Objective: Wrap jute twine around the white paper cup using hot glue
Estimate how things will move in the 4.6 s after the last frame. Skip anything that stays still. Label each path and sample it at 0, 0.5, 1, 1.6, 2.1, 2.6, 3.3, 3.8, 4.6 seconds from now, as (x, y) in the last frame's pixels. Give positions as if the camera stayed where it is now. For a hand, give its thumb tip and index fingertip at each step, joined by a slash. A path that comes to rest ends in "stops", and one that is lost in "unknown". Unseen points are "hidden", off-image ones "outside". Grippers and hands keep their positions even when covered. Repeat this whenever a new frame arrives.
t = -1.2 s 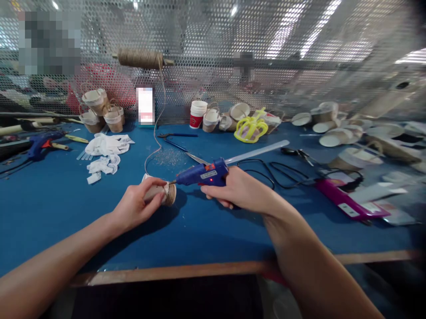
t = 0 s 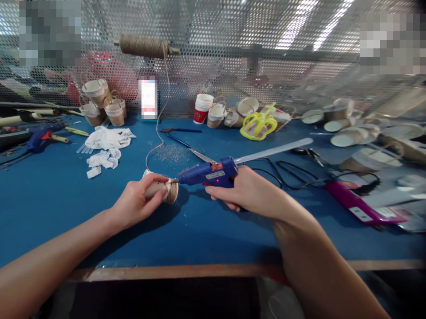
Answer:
white paper cup with twine wrap: (162, 189) (162, 187) (162, 187) (161, 186) (164, 191) (169, 204) (168, 204) (166, 202) (162, 181)
blue hot glue gun: (214, 173) (212, 178) (211, 182) (228, 138) (221, 146) (221, 151) stops
jute twine strand: (158, 146) (158, 146) (158, 146) (158, 146) (158, 146) (163, 162) (168, 160) (163, 163) (160, 146)
left hand: (162, 190)/(167, 182) (163, 186)/(167, 181) (164, 183)/(166, 180) (163, 185)/(167, 180) (167, 196)/(174, 186) (170, 209)/(178, 194) (169, 206)/(175, 192) (164, 209)/(173, 201) (165, 193)/(166, 170)
right hand: (204, 189)/(218, 202) (204, 192)/(220, 200) (202, 197)/(214, 200) (220, 145)/(224, 154) (200, 147)/(202, 155) (172, 172)/(174, 179) (175, 170)/(176, 178) (169, 178)/(172, 185) (174, 171)/(182, 181)

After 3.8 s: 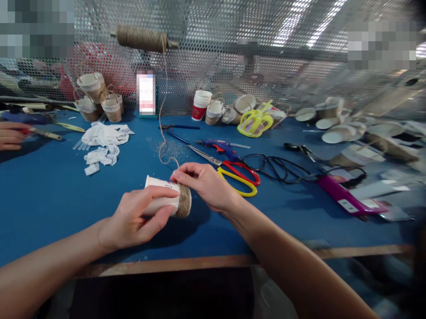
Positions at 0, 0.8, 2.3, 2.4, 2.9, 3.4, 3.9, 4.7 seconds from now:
white paper cup with twine wrap: (168, 198) (164, 177) (165, 182) (165, 185) (166, 186) (165, 183) (164, 187) (164, 187)
blue hot glue gun: (224, 148) (224, 148) (224, 148) (224, 148) (224, 148) (221, 146) (225, 140) (218, 181)
jute twine strand: (164, 159) (161, 142) stops
left hand: (167, 205)/(176, 197) (166, 189)/(167, 166) (164, 185)/(172, 170) (165, 187)/(174, 172) (165, 186)/(171, 178) (162, 185)/(169, 179) (165, 182)/(168, 178) (165, 180)/(168, 177)
right hand: (171, 174)/(173, 181) (176, 167)/(184, 177) (180, 169)/(175, 166) (179, 169)/(168, 170) (197, 146)/(196, 155) (224, 154)/(226, 152) (211, 156)/(209, 160) (209, 191)/(218, 201)

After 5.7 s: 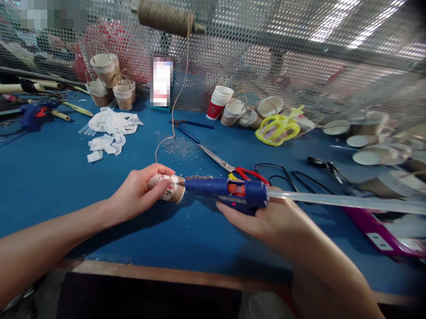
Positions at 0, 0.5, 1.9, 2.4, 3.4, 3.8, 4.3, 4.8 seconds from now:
blue hot glue gun: (232, 191) (233, 191) (233, 196) (233, 199) (234, 198) (231, 184) (235, 184) (234, 181)
left hand: (169, 180)/(173, 178) (169, 181)/(173, 178) (169, 181)/(174, 178) (169, 181)/(173, 178) (168, 183)/(173, 179) (168, 188)/(175, 180) (168, 189)/(176, 182) (168, 193)/(177, 185)
right hand: (224, 203)/(221, 210) (229, 200)/(221, 208) (244, 199)/(225, 212) (243, 207)/(221, 215) (241, 202)/(223, 214) (222, 192)/(239, 209) (220, 200)/(237, 211) (220, 199)/(233, 209)

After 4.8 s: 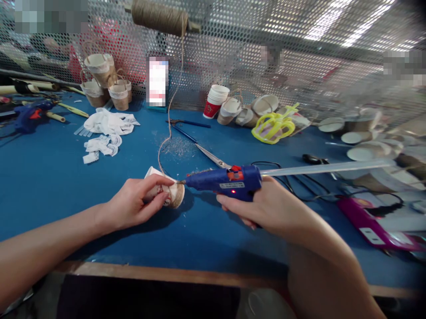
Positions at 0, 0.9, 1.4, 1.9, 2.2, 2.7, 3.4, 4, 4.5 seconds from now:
white paper cup with twine wrap: (166, 189) (166, 188) (166, 188) (166, 188) (166, 188) (165, 187) (171, 204) stops
blue hot glue gun: (229, 180) (231, 186) (231, 190) (230, 188) (225, 177) (231, 146) (237, 154) stops
jute twine strand: (169, 137) (169, 137) (169, 137) (169, 137) (169, 137) (169, 137) (167, 145) (194, 141) (187, 142)
left hand: (164, 193)/(173, 185) (164, 189)/(171, 182) (165, 186)/(171, 180) (165, 185)/(170, 180) (165, 188)/(171, 180) (166, 197)/(175, 188) (171, 223)/(184, 217) (170, 200)/(177, 184) (168, 204)/(177, 190)
right hand: (215, 198)/(228, 208) (218, 204)/(232, 216) (218, 206)/(233, 217) (215, 203)/(224, 210) (212, 193)/(223, 204) (221, 154)/(226, 158) (183, 160)/(175, 189) (196, 160)/(196, 168) (186, 164)/(186, 172)

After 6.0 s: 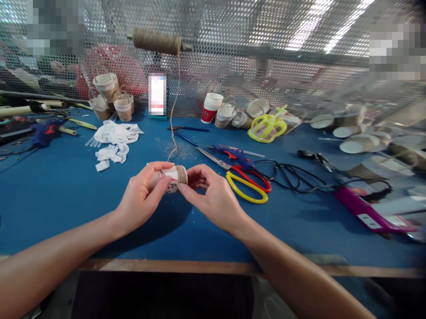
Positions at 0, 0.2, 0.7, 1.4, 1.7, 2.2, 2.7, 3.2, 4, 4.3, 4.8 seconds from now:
white paper cup with twine wrap: (169, 177) (170, 177) (176, 173) (170, 177) (172, 178) (169, 183) (172, 195) (172, 190) (174, 186) stops
blue hot glue gun: (234, 155) (234, 155) (234, 155) (234, 155) (234, 155) (234, 155) (235, 154) (238, 141) (226, 175) (227, 176) (228, 178)
left hand: (170, 177)/(172, 167) (170, 178)/(173, 169) (176, 190)/(183, 171) (173, 175)/(179, 165) (172, 182)/(179, 172) (170, 173)/(174, 173) (175, 184)/(178, 186) (173, 179)/(177, 181) (174, 181)/(178, 177) stops
right hand: (178, 184)/(183, 180) (178, 185)/(184, 181) (192, 166)/(196, 173) (185, 178)/(190, 184) (186, 171)/(189, 184) (183, 179)/(186, 191) (237, 156)/(240, 160) (238, 157)/(241, 158) (215, 186)/(216, 192) (217, 187)/(221, 195) (218, 189)/(224, 198)

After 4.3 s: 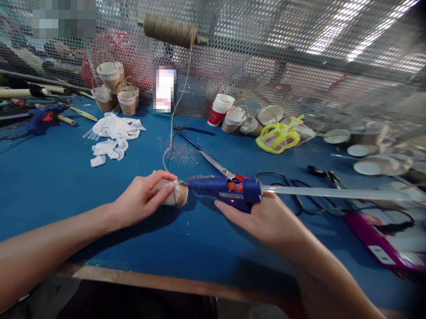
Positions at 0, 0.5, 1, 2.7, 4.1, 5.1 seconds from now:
blue hot glue gun: (230, 189) (231, 191) (233, 196) (230, 200) hidden (233, 200)
right hand: (217, 199)/(220, 207) (218, 201)/(223, 211) (220, 206)/(222, 214) (222, 206)/(217, 211) unknown

